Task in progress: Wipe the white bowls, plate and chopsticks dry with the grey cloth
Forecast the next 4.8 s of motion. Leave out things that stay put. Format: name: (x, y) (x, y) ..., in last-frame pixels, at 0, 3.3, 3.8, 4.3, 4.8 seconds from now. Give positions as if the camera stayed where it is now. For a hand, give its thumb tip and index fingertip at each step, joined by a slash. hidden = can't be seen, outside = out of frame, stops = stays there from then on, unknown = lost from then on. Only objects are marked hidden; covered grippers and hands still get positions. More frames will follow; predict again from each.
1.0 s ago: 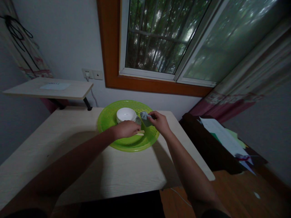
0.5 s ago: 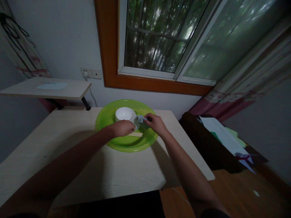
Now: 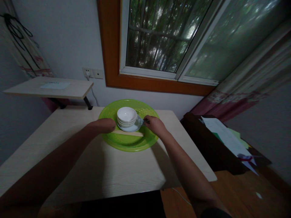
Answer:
grey cloth: (140, 122) (139, 124) (139, 125) (146, 117) (144, 114)
left hand: (113, 129)/(112, 132) (116, 128)/(118, 124) unknown
right hand: (145, 123)/(144, 121) (143, 129)/(140, 126) (143, 127)/(140, 125) (148, 114)/(147, 112) (147, 110)/(148, 110)

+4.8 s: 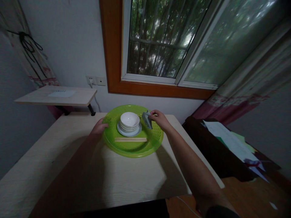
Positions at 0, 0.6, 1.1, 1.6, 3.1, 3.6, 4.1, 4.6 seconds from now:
grey cloth: (147, 119) (145, 122) (138, 124) (134, 124) (137, 124) (134, 124) stops
left hand: (110, 126)/(113, 119) (109, 119)/(110, 113) (135, 124)/(136, 124) (132, 117)/(133, 117) (133, 120)/(131, 114) (130, 122)/(123, 107) (130, 118)/(128, 114) (128, 118)/(128, 115)
right hand: (149, 116)/(151, 115) (148, 118)/(148, 115) (143, 121)/(143, 117) (142, 124)/(140, 118) (144, 119)/(143, 120) (141, 121)/(140, 120) (141, 120)/(140, 118) (142, 116)/(142, 112)

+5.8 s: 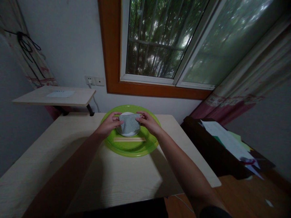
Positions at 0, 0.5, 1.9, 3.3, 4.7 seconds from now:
grey cloth: (130, 124) (125, 120) (126, 130) (104, 125) (106, 125)
left hand: (125, 122)/(121, 115) (120, 116)/(118, 110) (126, 125)/(124, 124) (103, 117)/(100, 112) (105, 121)/(102, 119)
right hand: (137, 119)/(138, 114) (134, 121)/(135, 121) (134, 122)/(134, 115) (143, 121)/(142, 117) (149, 123)/(148, 122)

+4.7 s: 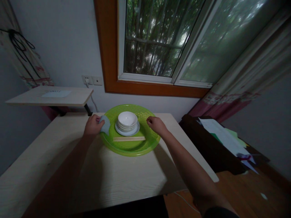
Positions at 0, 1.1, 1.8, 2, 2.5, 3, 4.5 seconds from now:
grey cloth: (105, 125) (122, 124) (124, 123) (124, 123) (99, 128) (105, 141) (106, 130)
green plastic basket of dishes: (130, 130) (146, 129) (149, 129) stops
left hand: (104, 121)/(100, 119) (119, 120)/(118, 121) (121, 120)/(120, 120) (120, 119)/(120, 120) (98, 126)/(96, 126) (107, 154)/(110, 144) (107, 136)/(109, 131)
right hand: (148, 122)/(147, 121) (164, 122)/(162, 122) (165, 122)/(164, 123) (165, 121)/(164, 122) (165, 121)/(163, 121) (162, 129)/(160, 127) (136, 166)/(135, 167)

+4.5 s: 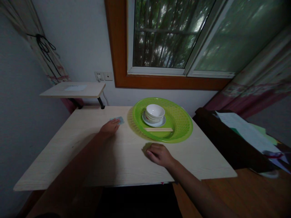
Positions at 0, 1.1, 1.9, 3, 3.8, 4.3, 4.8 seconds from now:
grey cloth: (118, 121) (122, 118) (110, 128) (132, 142) (132, 135) (107, 132) (126, 115)
left hand: (119, 126)/(121, 122) (99, 132)/(100, 127) (95, 131)/(99, 126) (97, 132)/(100, 127) stops
right hand: (148, 153)/(147, 154) (119, 125)/(122, 119) (105, 138)/(108, 132) (133, 156)/(130, 149) (129, 147)/(130, 141) (105, 142)/(106, 138) (120, 123)/(125, 118)

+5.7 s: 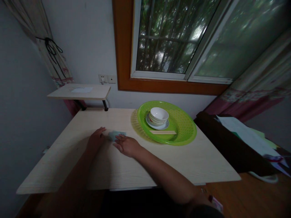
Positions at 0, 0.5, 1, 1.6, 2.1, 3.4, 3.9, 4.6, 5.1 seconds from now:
grey cloth: (116, 136) (130, 132) (133, 141) (127, 134) (139, 123) (140, 119) (140, 120) (142, 119) hidden
green plastic basket of dishes: (166, 123) (166, 123) (166, 123) (166, 123) (166, 123) (166, 123) (166, 123) (167, 123) (174, 121)
left hand: (102, 135)/(106, 129) (104, 135)/(108, 131) (127, 139)/(126, 138) (124, 128)/(123, 123) (135, 115)/(131, 109) (135, 110)/(132, 104) (132, 114)/(133, 111) (143, 119)/(140, 116) unknown
right hand: (116, 146)/(116, 142) (129, 143)/(129, 138) (135, 153)/(131, 147) (138, 142)/(134, 139) (144, 113)/(136, 114) (148, 112)/(145, 106) (151, 112)/(149, 107) (172, 115)/(170, 115) (181, 114)/(178, 114)

